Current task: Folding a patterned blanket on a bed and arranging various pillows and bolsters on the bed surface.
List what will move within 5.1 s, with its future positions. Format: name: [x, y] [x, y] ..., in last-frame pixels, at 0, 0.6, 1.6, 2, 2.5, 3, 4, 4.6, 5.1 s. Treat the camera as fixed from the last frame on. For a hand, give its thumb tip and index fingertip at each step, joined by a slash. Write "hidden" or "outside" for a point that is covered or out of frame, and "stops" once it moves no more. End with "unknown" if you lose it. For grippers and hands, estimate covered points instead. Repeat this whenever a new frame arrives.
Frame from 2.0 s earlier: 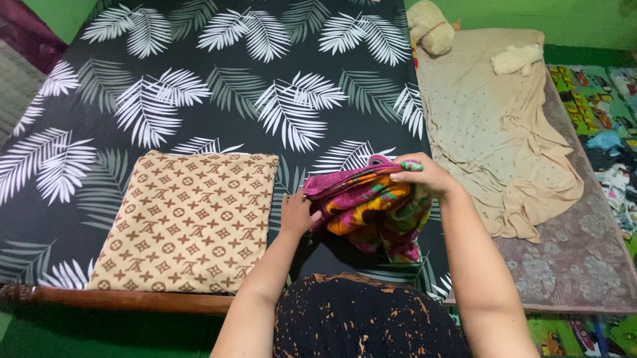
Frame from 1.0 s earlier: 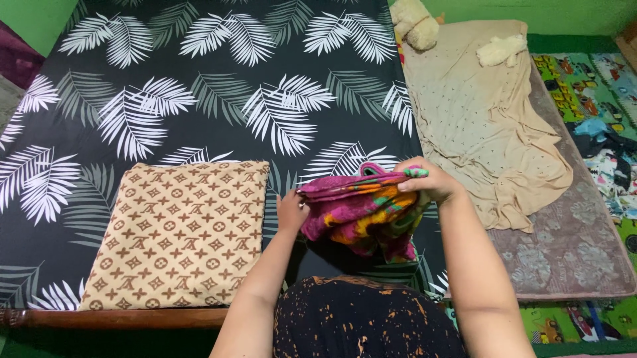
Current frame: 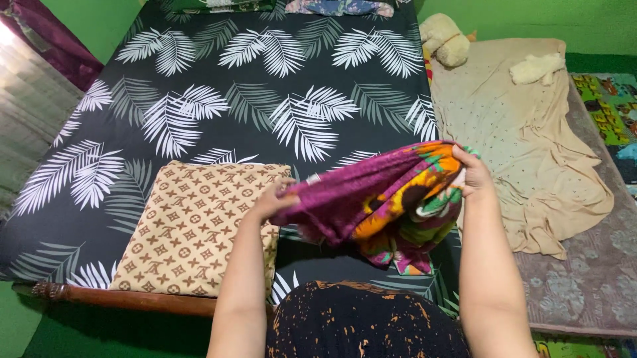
colorful sunflower and cartoon print blanket: [378, 201] [399, 115] [315, 185] [313, 193] [316, 190] [318, 192] [346, 188] stops
left hand: [304, 201]/[296, 178] [264, 75]/[267, 58] [209, 246]/[201, 240] [216, 227]/[218, 247] [198, 221]/[207, 232] [164, 207]/[171, 208] [341, 202]/[335, 194] [339, 199]/[334, 194] [333, 210]/[334, 208]
right hand: [455, 150]/[453, 146] [505, 16]/[509, 3] [432, 217]/[439, 214] [427, 256]/[430, 244] [385, 286]/[407, 270] [497, 246]/[495, 248] [350, 200]/[352, 187] [361, 212]/[364, 200] [337, 185]/[336, 176]

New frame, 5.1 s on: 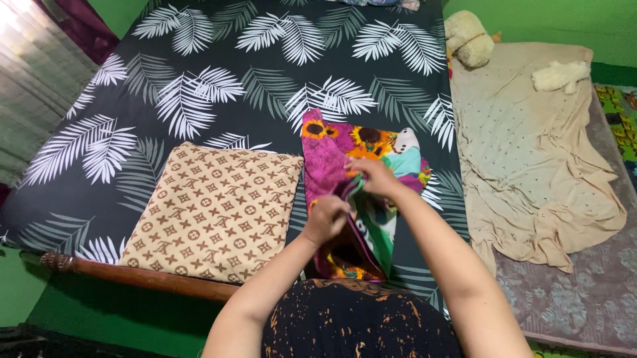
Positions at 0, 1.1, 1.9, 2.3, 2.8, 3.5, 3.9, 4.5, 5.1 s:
colorful sunflower and cartoon print blanket: [358, 189] [415, 140] [380, 175] [368, 143] [383, 146] [375, 190] [368, 194] [367, 172] [360, 181]
left hand: [346, 210]/[348, 208] [259, 137]/[251, 125] [226, 130]/[194, 114] [246, 67]/[227, 49] [280, 171]/[284, 158] [276, 223]/[275, 211] [280, 233]/[281, 213] [293, 137]/[283, 129] [299, 223]/[290, 208]
right hand: [352, 184]/[352, 175] [523, 61]/[532, 55] [528, 143]/[527, 120] [531, 95]/[548, 72] [522, 210]/[517, 181] [515, 251]/[511, 236] [468, 252]/[465, 235] [458, 145]/[460, 141] [417, 206]/[430, 212]

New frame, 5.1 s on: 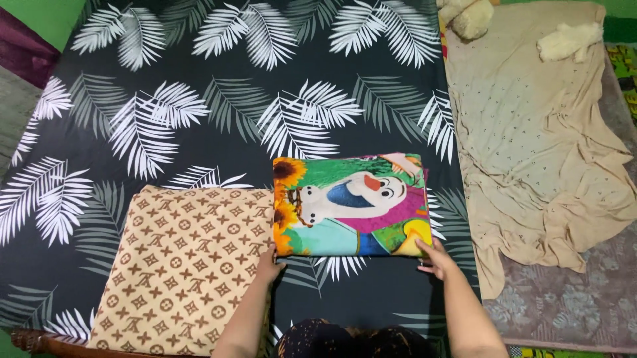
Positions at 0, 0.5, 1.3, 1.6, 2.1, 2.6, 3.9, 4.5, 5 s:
colorful sunflower and cartoon print blanket: [350, 207] [354, 214] [286, 282] [254, 309] outside outside [184, 277] [157, 292] [171, 285]
left hand: [286, 261]/[275, 243] [281, 249]/[276, 245] [119, 248]/[115, 231] [105, 308]/[82, 296] outside outside [111, 302]/[107, 308] [49, 324]/[59, 303] [56, 308]/[65, 296]
right hand: [416, 237]/[432, 236] [426, 263]/[430, 256] [417, 256]/[429, 218] [390, 282]/[397, 259] [314, 329]/[320, 300] [240, 354]/[248, 329] [244, 340]/[244, 325] [229, 340]/[231, 329] outside/[210, 344]

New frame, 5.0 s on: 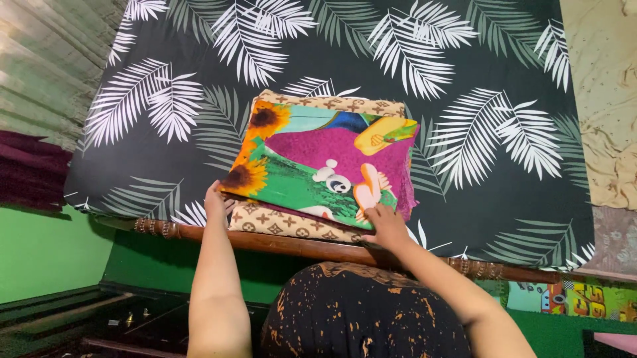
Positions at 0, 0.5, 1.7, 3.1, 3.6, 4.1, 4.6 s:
left hand: [215, 185]/[215, 179] [218, 97]/[217, 101] [246, 176]/[233, 189] [261, 187]/[272, 190] [258, 182]/[266, 186] [250, 184]/[257, 188] [228, 187]/[250, 189]
right hand: [364, 239]/[367, 214] [427, 119]/[423, 99] [390, 213]/[399, 204] [405, 246]/[406, 218] [395, 244]/[400, 239] [398, 250]/[403, 240] [411, 179]/[403, 185]

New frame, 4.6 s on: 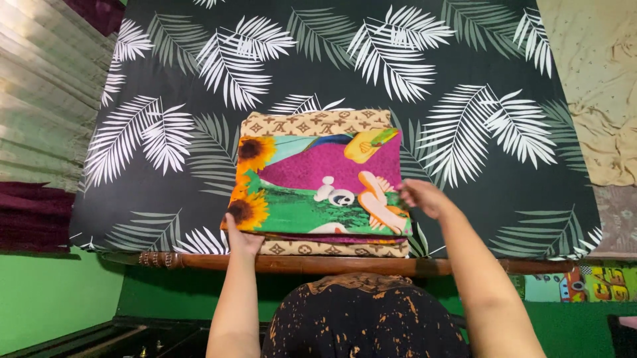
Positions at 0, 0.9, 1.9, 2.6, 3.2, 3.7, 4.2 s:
colorful sunflower and cartoon print blanket: [318, 186] [324, 170] [316, 156] [316, 184] [313, 190] [314, 202] [312, 187]
left hand: [224, 210]/[246, 208] [234, 175]/[250, 176] [213, 186]/[224, 183] [251, 207]/[239, 220] [306, 176]/[306, 157] [361, 154]/[353, 146] [363, 155]/[360, 145]
right hand: [404, 180]/[398, 186] [417, 199]/[385, 193] [414, 184]/[414, 170] [395, 214]/[398, 206] [408, 170]/[407, 169] [382, 136]/[377, 134] [377, 124]/[375, 123]

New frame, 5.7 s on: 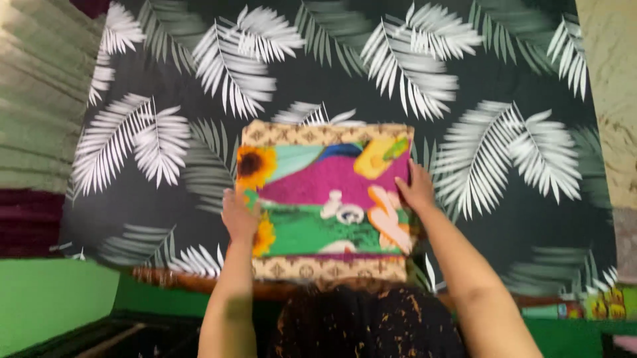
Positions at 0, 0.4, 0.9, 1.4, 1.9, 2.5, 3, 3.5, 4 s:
colorful sunflower and cartoon print blanket: [324, 199] [322, 195] [324, 203] [326, 207] [326, 207] [321, 212] [323, 213] [326, 218] [322, 223]
left hand: [260, 203]/[239, 188] [255, 233]/[243, 231] [245, 240]/[234, 234] [231, 275]/[225, 259] [223, 274]/[217, 261] [232, 249]/[223, 248] [245, 237]/[225, 231] [251, 218]/[239, 220] [257, 200]/[246, 200]
right hand: [393, 181]/[406, 162] [391, 229]/[405, 219] [401, 248]/[414, 234] [401, 272]/[403, 256] [417, 283]/[414, 268] [392, 274]/[384, 262] [400, 228]/[409, 217] [396, 221]/[416, 209] [380, 187]/[398, 161]

